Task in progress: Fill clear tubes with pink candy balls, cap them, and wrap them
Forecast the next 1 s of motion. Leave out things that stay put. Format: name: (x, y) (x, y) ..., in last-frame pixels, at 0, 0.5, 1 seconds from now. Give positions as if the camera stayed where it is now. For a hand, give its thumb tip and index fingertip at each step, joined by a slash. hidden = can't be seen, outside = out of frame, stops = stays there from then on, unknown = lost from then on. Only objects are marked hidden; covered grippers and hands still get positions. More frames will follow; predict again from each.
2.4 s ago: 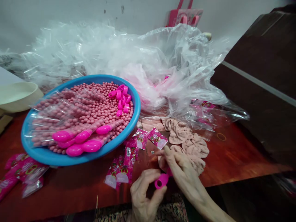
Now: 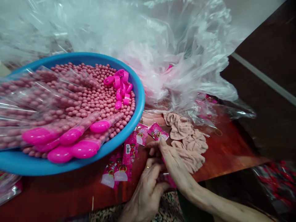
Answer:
pink plastic cap: (171, 180) (155, 185) (135, 191)
left hand: (166, 181)/(175, 166) (159, 179)/(163, 171) (151, 176)/(160, 176)

